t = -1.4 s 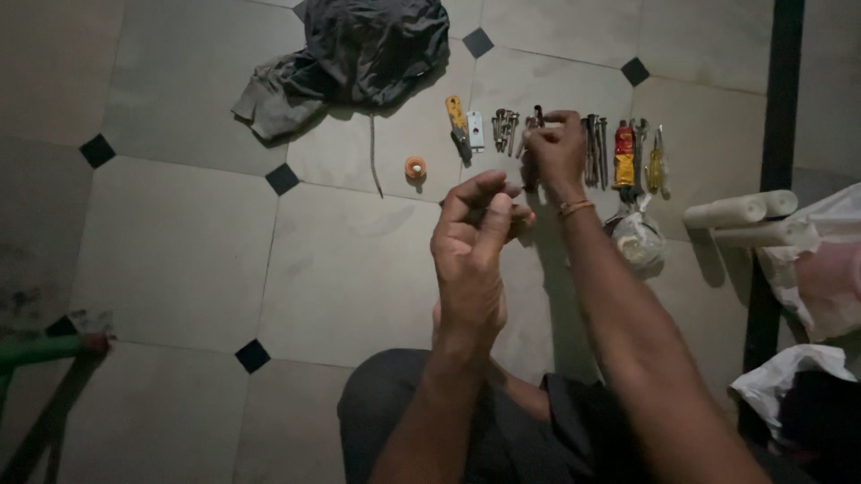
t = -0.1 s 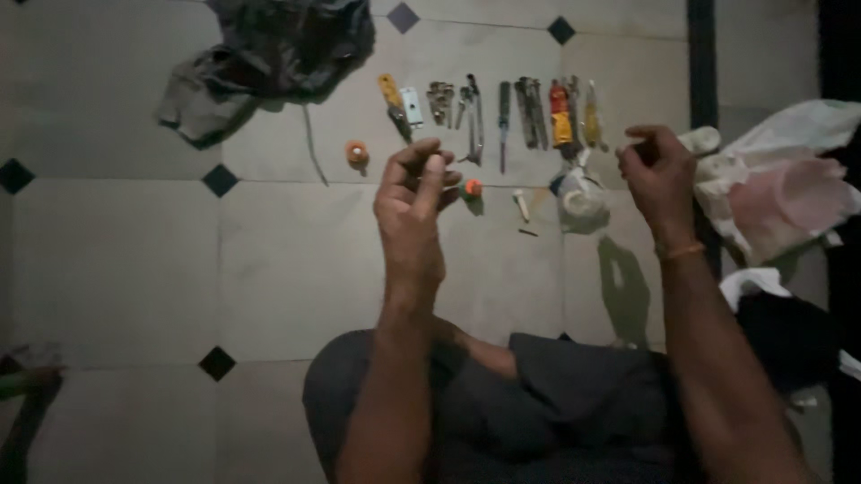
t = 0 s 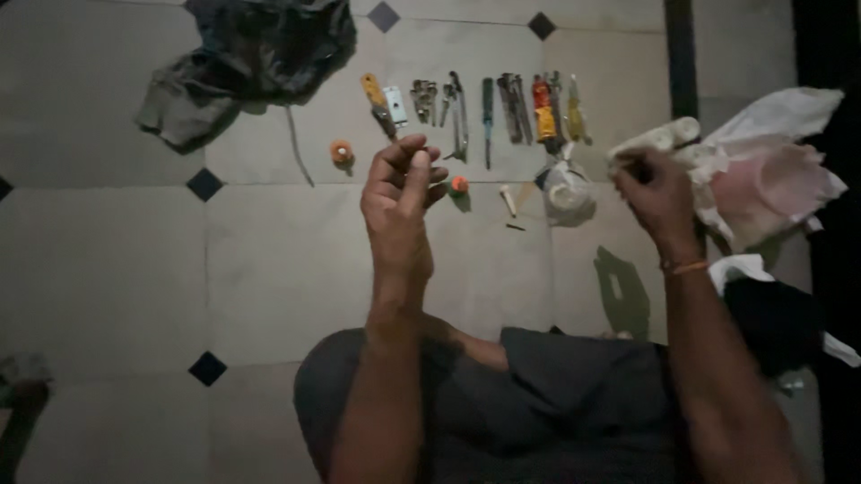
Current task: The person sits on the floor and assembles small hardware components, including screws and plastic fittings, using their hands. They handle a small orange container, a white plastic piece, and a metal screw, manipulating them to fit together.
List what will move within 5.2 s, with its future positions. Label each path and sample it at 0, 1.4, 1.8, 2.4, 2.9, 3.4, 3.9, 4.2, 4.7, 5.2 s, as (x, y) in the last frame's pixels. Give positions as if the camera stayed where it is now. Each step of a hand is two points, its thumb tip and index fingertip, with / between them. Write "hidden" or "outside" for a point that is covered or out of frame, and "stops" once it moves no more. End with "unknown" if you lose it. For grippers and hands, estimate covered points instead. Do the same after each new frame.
small clear plastic bag: (569, 195) (536, 229) (542, 225) (561, 234) (547, 221) (554, 226) (551, 224) (550, 228) (554, 237) (534, 233)
cream tape roll: (568, 200) (531, 230) hidden hidden hidden hidden hidden hidden hidden hidden
left hand: (419, 159)/(420, 143) (531, 195)/(523, 183) (528, 226)/(516, 201) (564, 237)/(562, 224) (541, 223)/(546, 215) (532, 223)/(540, 202) (531, 234)/(540, 205) (533, 234)/(548, 208) (538, 236)/(555, 216) (514, 235)/(529, 210)
right hand: (615, 175)/(622, 159) (544, 239)/(568, 222) (538, 240)/(549, 228) (554, 254)/(578, 248) (564, 236)/(563, 241) (578, 227)/(577, 226) (583, 233)/(577, 225) (576, 235)/(569, 226) (565, 246)/(560, 241) (574, 224)/(568, 226)

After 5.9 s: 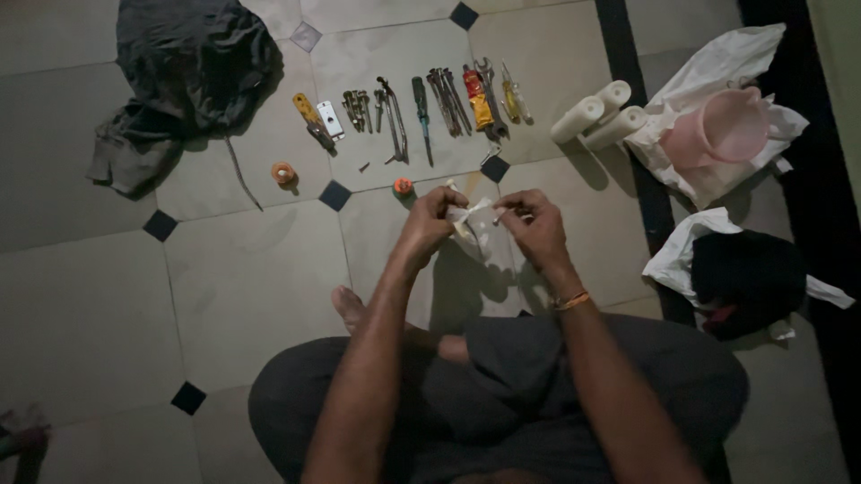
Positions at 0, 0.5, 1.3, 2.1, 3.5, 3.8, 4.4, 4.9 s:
small clear plastic bag: (475, 229) (474, 224) (473, 221) (478, 210) (482, 227) (476, 239) (477, 243) (470, 250)
cream tape roll: hidden hidden (476, 222) (483, 210) (534, 174) (595, 157) (557, 181) (521, 210)
curved black wire: (472, 234) hidden hidden (493, 201) (512, 190) (556, 187) (542, 205) (532, 190)
left hand: (448, 232)/(462, 206) (458, 228)/(461, 205) (456, 212)/(451, 209) (460, 211)/(457, 183) (468, 217)/(463, 212) (466, 231)/(462, 224) (457, 243)/(458, 231) (454, 248)/(457, 234)
right hand: (501, 214)/(500, 208) (478, 230)/(484, 224) (497, 215)/(491, 218) (504, 206)/(498, 208) (553, 178)/(546, 175) (613, 168)/(606, 154) (565, 184)/(569, 184) (517, 220)/(523, 210)

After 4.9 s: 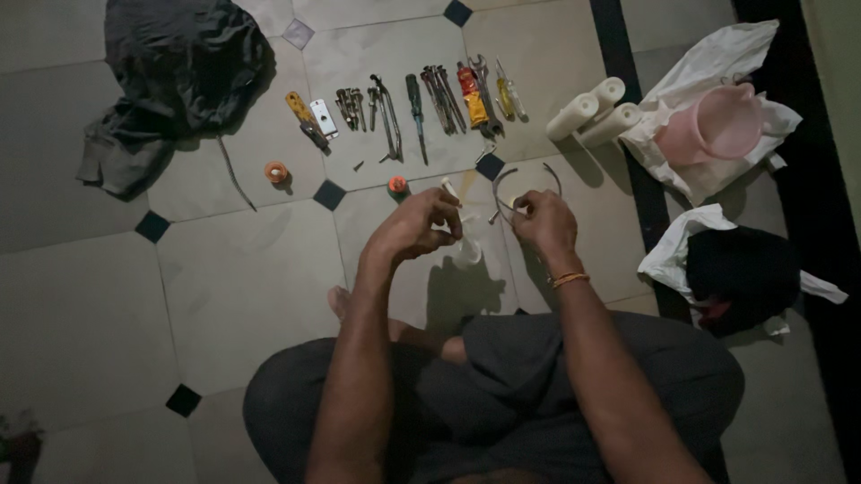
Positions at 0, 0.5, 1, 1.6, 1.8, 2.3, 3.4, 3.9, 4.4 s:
small clear plastic bag: (467, 246) (475, 243) (479, 214) (501, 194) (501, 195) (500, 197) (493, 199) stops
curved black wire: (526, 186) (555, 186) stops
left hand: (451, 244)/(453, 230) (468, 233)/(469, 223) (459, 194)/(463, 182) (463, 186)/(467, 176) (465, 188)/(470, 181) (464, 185)/(471, 187) (461, 177)/(463, 176) (451, 173)/(454, 172) (463, 173)/(465, 171)
right hand: (515, 215)/(521, 205) (481, 235)/(480, 227) (494, 230)/(482, 210) (510, 208)/(498, 186) (503, 206)/(494, 187) (498, 208)/(488, 193) (490, 206)/(487, 181) (499, 200)/(491, 185) (522, 192)/(499, 177)

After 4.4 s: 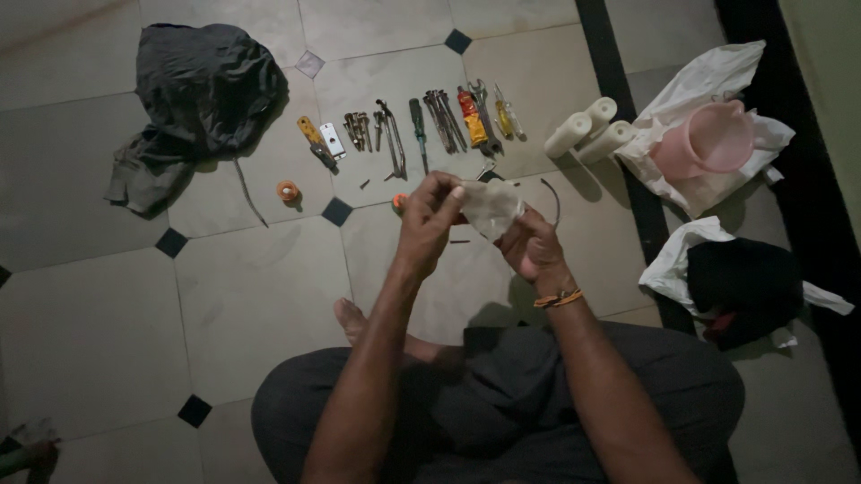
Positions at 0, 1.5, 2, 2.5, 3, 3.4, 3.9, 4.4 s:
small clear plastic bag: (490, 208) (430, 205) (452, 227) (455, 243) (458, 258) (457, 262) (452, 263) (458, 269)
small silver screws: hidden (502, 220) (501, 215) (493, 222) (482, 221) (478, 222) (502, 218) (486, 221)
left hand: (460, 190)/(462, 188) (393, 180)/(395, 176) (460, 214)/(446, 202) (481, 226)/(474, 217) (471, 219)/(465, 214) (472, 217)/(468, 205) (465, 222)/(467, 217) (474, 225)/(477, 208)
right hand: (519, 208)/(497, 194) (524, 197)/(497, 193) (517, 206)/(499, 186) (502, 214)/(492, 197) (494, 213)/(488, 219) (481, 221)/(479, 228) (540, 184)/(506, 182) (494, 223)/(495, 177)

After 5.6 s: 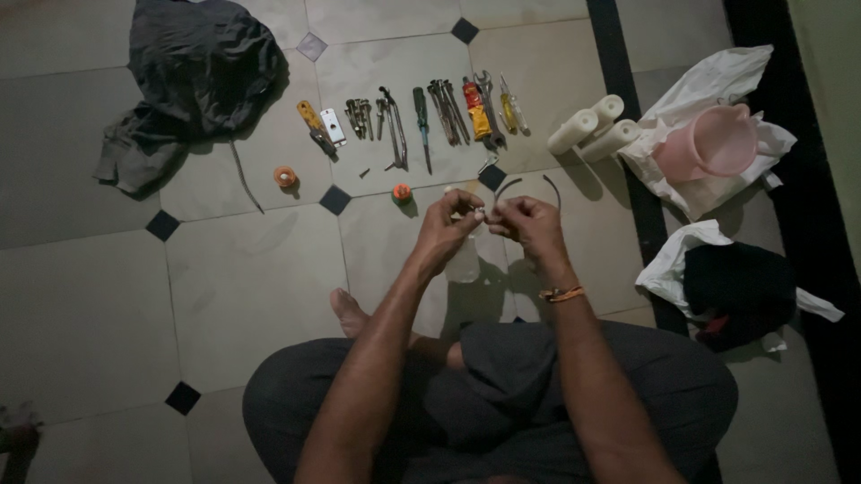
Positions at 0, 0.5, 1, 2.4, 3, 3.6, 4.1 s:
small clear plastic bag: (463, 259) (464, 262) (467, 260) (454, 228) (459, 233) stops
small silver screws: (482, 212) (484, 214) (483, 211) (468, 178) (476, 177) (477, 180) (481, 174)
left hand: (477, 216)/(479, 208) (480, 219)/(478, 211) (483, 215)/(478, 209) (463, 176)/(463, 169) (472, 175)/(473, 170) stops
right hand: (503, 205)/(499, 209) (502, 208)/(499, 200) (492, 212)/(489, 205) (478, 180)/(476, 169) (482, 178)/(482, 173) (484, 181)/(482, 177) (486, 184)/(485, 179)

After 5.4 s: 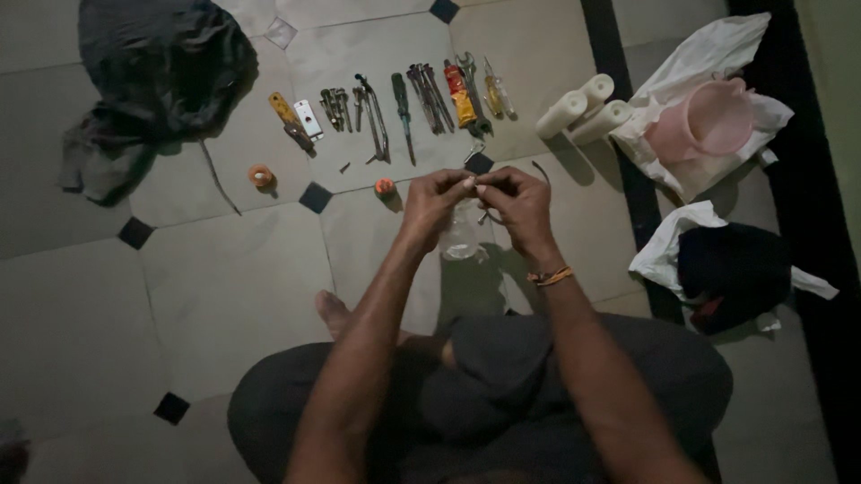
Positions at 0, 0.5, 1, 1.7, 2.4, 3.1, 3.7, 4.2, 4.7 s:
small clear plastic bag: (461, 234) (428, 239) (426, 244) (433, 243) (435, 246) (429, 252) (425, 256) stops
curved black wire: (535, 179) (535, 179) (535, 179) (535, 179) (535, 179) (535, 179) (534, 193) (519, 196) (519, 216)
small silver screws: (475, 184) (482, 214) (471, 201) (462, 202) (474, 194) (557, 181) (562, 165) (542, 166) (530, 170)
left hand: (470, 181)/(472, 177) (446, 195)/(447, 192) (451, 199)/(452, 197) (456, 201)/(456, 199) (451, 194)/(455, 186) (491, 239)/(494, 235) (480, 237)/(492, 234) (484, 224)/(487, 223) (480, 233)/(487, 229)
right hand: (481, 187)/(479, 182) (485, 220)/(480, 213) (472, 204)/(472, 199) (466, 204)/(468, 197) (480, 191)/(485, 184) (557, 186)/(565, 179) (560, 169)/(571, 162) (543, 167)/(552, 162) (536, 168)/(543, 162)

